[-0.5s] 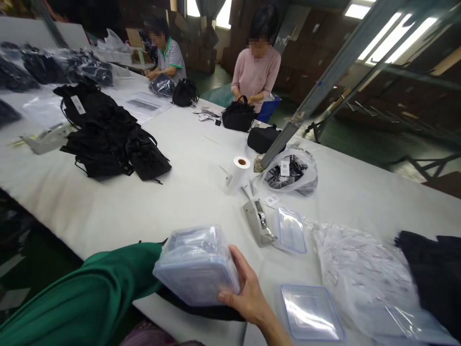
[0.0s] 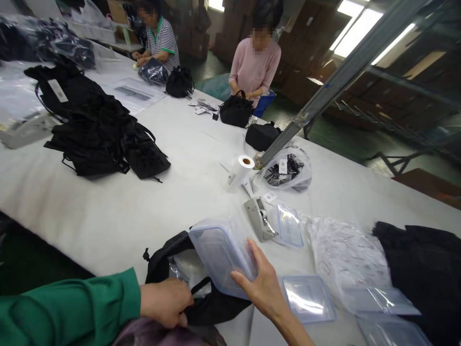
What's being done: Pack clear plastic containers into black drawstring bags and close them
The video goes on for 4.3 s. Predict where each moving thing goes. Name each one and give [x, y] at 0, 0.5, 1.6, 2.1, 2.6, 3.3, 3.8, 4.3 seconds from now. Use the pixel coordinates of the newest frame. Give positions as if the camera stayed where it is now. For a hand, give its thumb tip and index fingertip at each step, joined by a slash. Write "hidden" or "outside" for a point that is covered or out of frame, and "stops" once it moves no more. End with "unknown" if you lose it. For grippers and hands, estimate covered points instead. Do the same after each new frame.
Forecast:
black drawstring bag: [194, 286] [209, 280] [208, 277] [209, 279] [210, 281] [216, 277] [221, 285] [226, 308]
clear plastic container with lid: [222, 256] [209, 270] [204, 262] [202, 261] [206, 266] [217, 268] [217, 268] [216, 291]
left hand: [188, 323]/[186, 320] [204, 309]/[211, 289] [219, 222]/[220, 224] unknown
right hand: [234, 278]/[244, 241] [226, 287]/[217, 253] [201, 284]/[206, 247] [203, 283]/[207, 243] [215, 283]/[210, 254] [243, 237]/[246, 226] [239, 245]/[238, 245] [248, 291]/[240, 292]

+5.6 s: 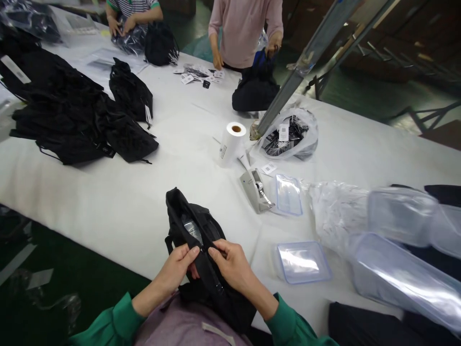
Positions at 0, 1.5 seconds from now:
left hand: [201, 246]/[198, 260] [202, 243]/[203, 250]

